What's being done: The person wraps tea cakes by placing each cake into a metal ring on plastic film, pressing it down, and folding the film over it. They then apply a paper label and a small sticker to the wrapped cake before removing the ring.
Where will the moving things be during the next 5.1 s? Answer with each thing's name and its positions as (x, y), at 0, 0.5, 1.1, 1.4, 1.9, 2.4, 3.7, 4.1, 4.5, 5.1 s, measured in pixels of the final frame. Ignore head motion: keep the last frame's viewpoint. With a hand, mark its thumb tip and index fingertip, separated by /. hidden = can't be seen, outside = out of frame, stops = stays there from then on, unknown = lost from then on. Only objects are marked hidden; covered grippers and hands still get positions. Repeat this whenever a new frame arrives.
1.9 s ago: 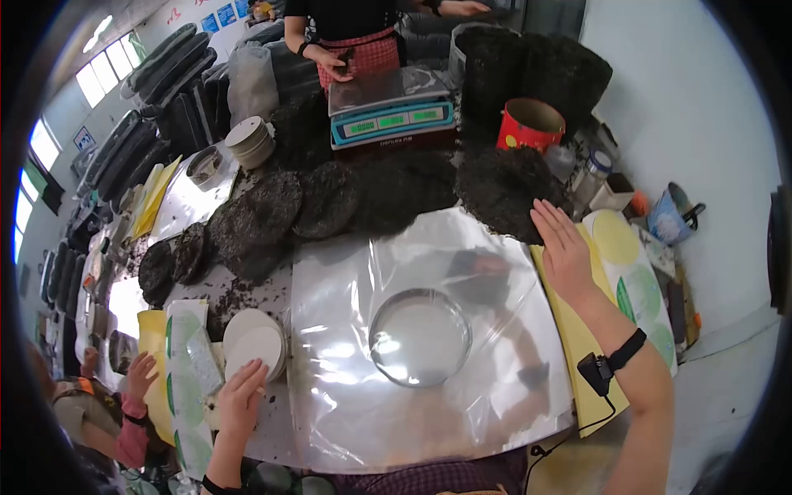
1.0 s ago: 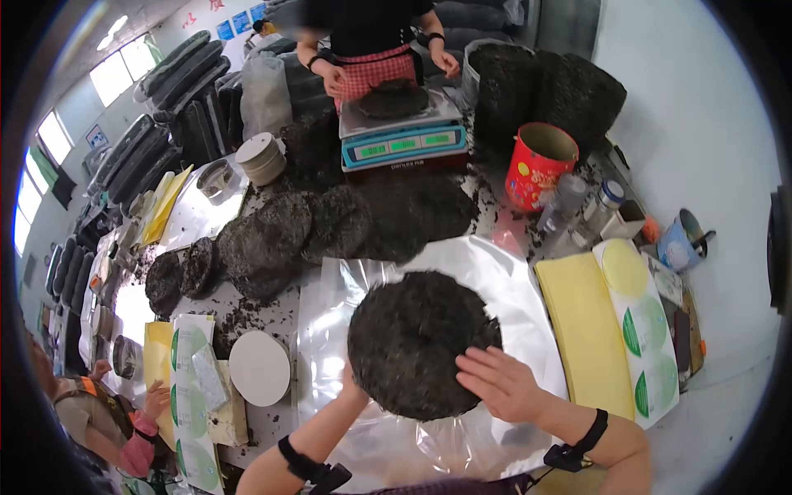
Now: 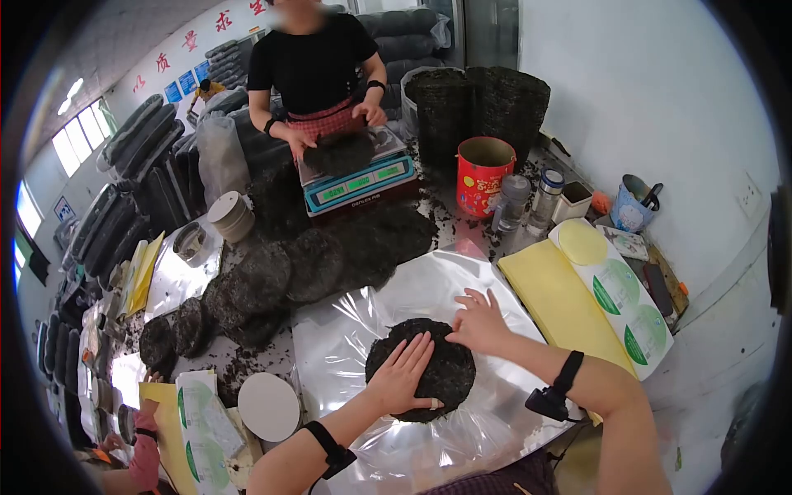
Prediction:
dark round tea cake: (421, 369) (419, 367) (424, 372) (416, 378) (416, 378) (421, 381) (424, 385) stops
small torn green label piece: hidden hidden hidden hidden hidden hidden hidden (628, 288) (659, 277) (537, 282)
left hand: (444, 404)/(433, 343) (440, 397)/(431, 348) (443, 402)/(433, 369) (436, 406)/(424, 356) (472, 486)/(485, 458) (416, 385)/(394, 363) (437, 400)/(427, 366) (435, 401)/(420, 370) (436, 401)/(426, 361) (428, 389)/(429, 371)
right hand: (452, 341)/(461, 334) (432, 383)/(401, 356) (429, 390)/(400, 358) (491, 436)/(480, 403) (481, 451)/(469, 422) (422, 420)/(439, 413) (449, 399)/(441, 382) (608, 305)/(612, 302) (674, 262)/(674, 258) (552, 331)/(539, 301)

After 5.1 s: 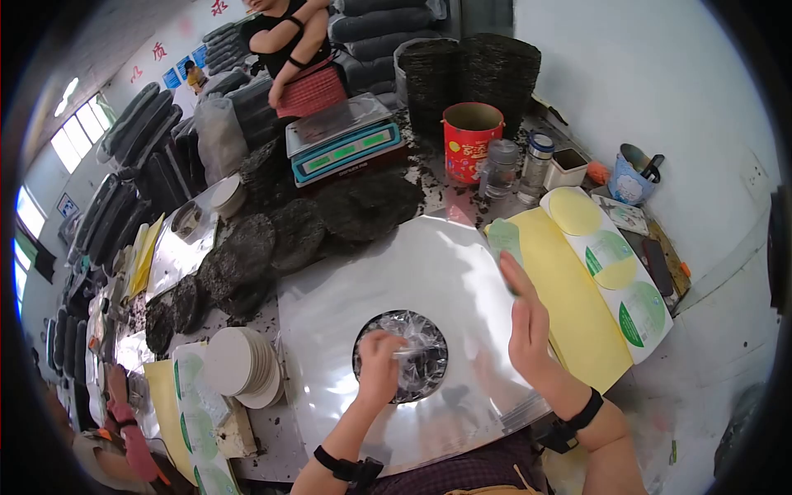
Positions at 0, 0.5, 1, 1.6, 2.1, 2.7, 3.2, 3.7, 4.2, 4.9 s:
small torn green label piece: (504, 243) (352, 429) (364, 436) (386, 428) (367, 412) (363, 425) (368, 424) (370, 423) (371, 420) (334, 430)
round green paper label: (604, 251) (604, 251) (604, 251) (604, 251) (606, 250) (611, 248) (611, 250) (663, 178) (382, 347) (384, 360)
left hand: (402, 358)/(403, 338) (414, 365)/(403, 339) (412, 365)/(407, 344) (406, 371)/(399, 348) (416, 364)/(407, 345) (407, 375)/(411, 343) (406, 370)/(407, 343) (404, 360)/(398, 343) (390, 360)/(376, 342) (353, 367)/(345, 345)
right hand: (520, 297)/(507, 264) (473, 392)/(468, 367) (455, 350)/(452, 325) (365, 394)/(358, 375) (593, 282)/(597, 270) (591, 273)/(592, 261) (597, 270)/(602, 267) (661, 208)/(658, 195) (395, 395)/(377, 367) (373, 363)/(372, 325)

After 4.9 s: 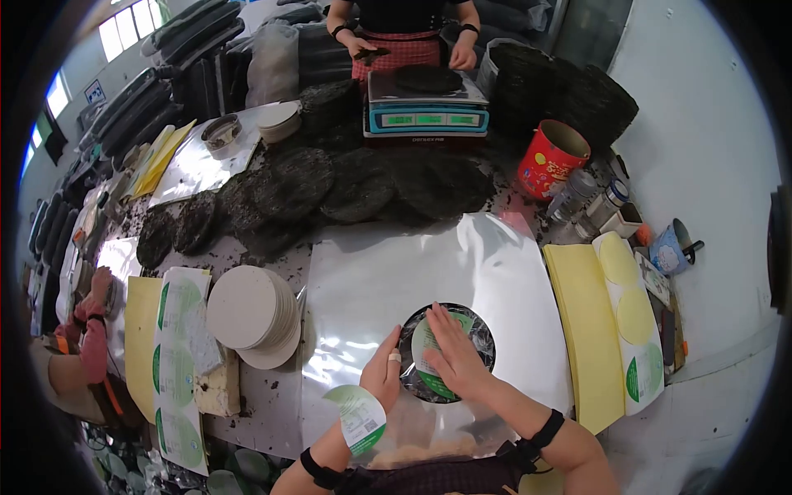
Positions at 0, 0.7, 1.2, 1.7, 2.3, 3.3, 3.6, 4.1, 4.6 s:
metal ring mold: (447, 353) (447, 353) (447, 353) (447, 353) (447, 353) (447, 353) (469, 376) (360, 425) (402, 406)
dark round tea cake: (447, 353) (450, 358) (451, 357) (451, 357) (450, 353) (456, 356) (454, 354) (479, 326) (277, 401)
clear plastic film sheet: (450, 351) (452, 361) (456, 358) (456, 358) (451, 353) (456, 357) (453, 355) (480, 328) (275, 406)
small torn green label piece: (358, 417) (378, 430) (501, 386) (478, 376) (478, 370) (472, 372) hidden hidden hidden
left hand: (400, 352)/(395, 325) (428, 376)/(424, 339) (405, 401)/(417, 375) (419, 422)/(432, 394) (434, 433)/(455, 404) (439, 376)/(414, 336) (444, 358)/(453, 333) (316, 419)/(314, 398) (333, 425)/(325, 417)
right hand: (427, 354)/(435, 312) (449, 352)/(458, 299) (502, 386)/(517, 365) (487, 375)/(495, 352) (492, 348)/(488, 334) (438, 384)/(436, 340) (441, 378)/(433, 340) (504, 365)/(508, 342) (360, 425)/(339, 383)

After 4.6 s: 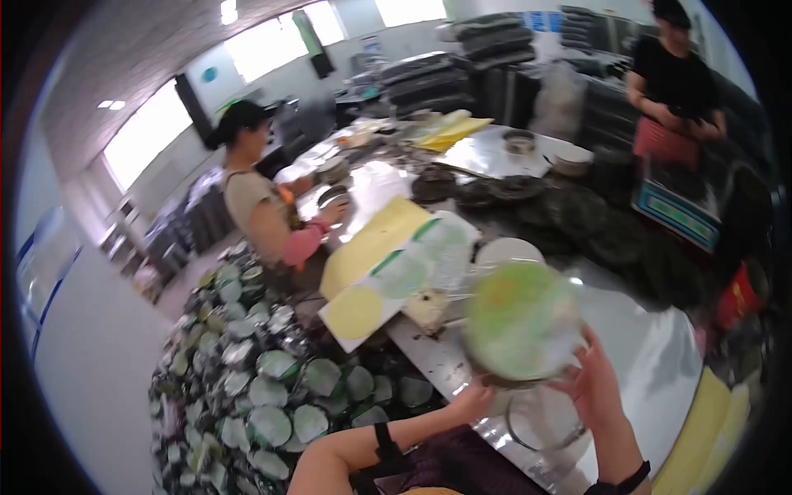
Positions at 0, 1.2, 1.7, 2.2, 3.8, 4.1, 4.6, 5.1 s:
metal ring mold: (547, 415) (604, 397) (541, 428) (611, 384) stops
dark round tea cake: hidden hidden hidden hidden (645, 351) (632, 363) (626, 364) (623, 370)
clear plastic film sheet: hidden hidden (578, 368) hidden (602, 384) stops
left hand: (497, 388)/(495, 380) (511, 420)/(514, 412) (594, 349)/(593, 343) unknown
right hand: (588, 350)/(578, 331) (600, 428)/(607, 425) (543, 469)/(555, 463) unknown

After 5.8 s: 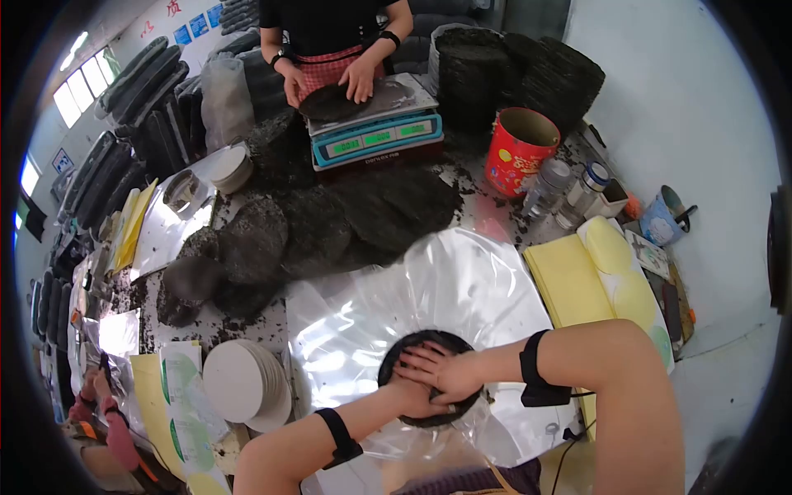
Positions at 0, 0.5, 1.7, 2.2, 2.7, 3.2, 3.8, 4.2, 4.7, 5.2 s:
dark round tea cake: (429, 377) (424, 376) (439, 393) (440, 392) (451, 387) (447, 384) (446, 383) (447, 384) (447, 392) (443, 389)
clear plastic film sheet: (427, 371) (424, 361) (433, 335) (443, 332) (433, 379) (446, 374) (440, 368) (439, 371) (440, 383) (441, 381)
round green paper label: (652, 357) (652, 357) (652, 357) (652, 357) (652, 357) (652, 357) (658, 360) (704, 346) (459, 391) (442, 386)
left hand: (450, 411)/(440, 370) (451, 400)/(441, 351) (429, 391)/(416, 366) (448, 401)/(441, 369) (454, 395)/(443, 363) (453, 396)/(445, 360) (450, 394)/(444, 359) (452, 394)/(448, 358) (446, 390)/(452, 367) (403, 385)/(398, 366)
right hand: (439, 402)/(402, 368) (530, 405)/(539, 385) (431, 423)/(441, 411) (472, 407)/(486, 374) (459, 392)/(450, 383) (499, 393)/(498, 386) (685, 365)/(688, 362) (725, 355)/(721, 352) (475, 426)/(478, 389) (421, 425)/(408, 390)

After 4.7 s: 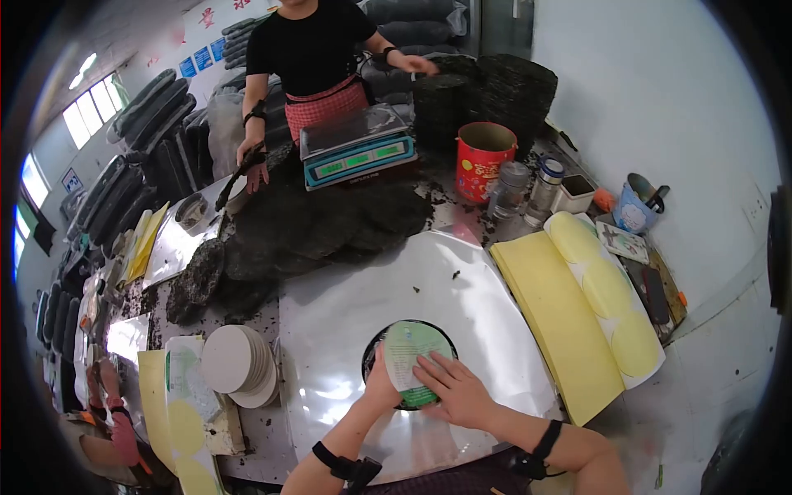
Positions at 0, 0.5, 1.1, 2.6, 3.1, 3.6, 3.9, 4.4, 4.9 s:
metal ring mold: (410, 365) (410, 365) (352, 402) (397, 381) (409, 348) (409, 348) (409, 348) (409, 348) hidden
dark round tea cake: (410, 365) (406, 363) (301, 491) hidden hidden hidden hidden hidden hidden
dark round tea cake: hidden hidden hidden hidden hidden (379, 225) (389, 216) (405, 286) (412, 340)
clear plastic film sheet: (410, 365) (406, 363) (301, 491) hidden hidden hidden hidden hidden hidden
white cardboard disc: hidden hidden hidden (226, 360) (226, 360) (240, 348) (401, 339) hidden hidden
round green paper label: (417, 361) (407, 363) (303, 490) hidden hidden hidden hidden hidden hidden
left hand: (414, 370)/(419, 348) (371, 360)/(369, 346) (293, 370)/(298, 351) (324, 398)/(323, 390) (311, 429)/(301, 404) (252, 377)/(248, 364) (420, 390)/(424, 349) (389, 328)/(396, 309) (369, 337)/(373, 318)
right hand: (431, 393)/(431, 354) (385, 395)/(372, 360) (326, 475)/(316, 446) (420, 438)/(423, 427) (444, 450)/(430, 429) (387, 255)/(380, 218) (396, 242)/(386, 212) (449, 324)/(417, 297) (421, 393)/(398, 354)

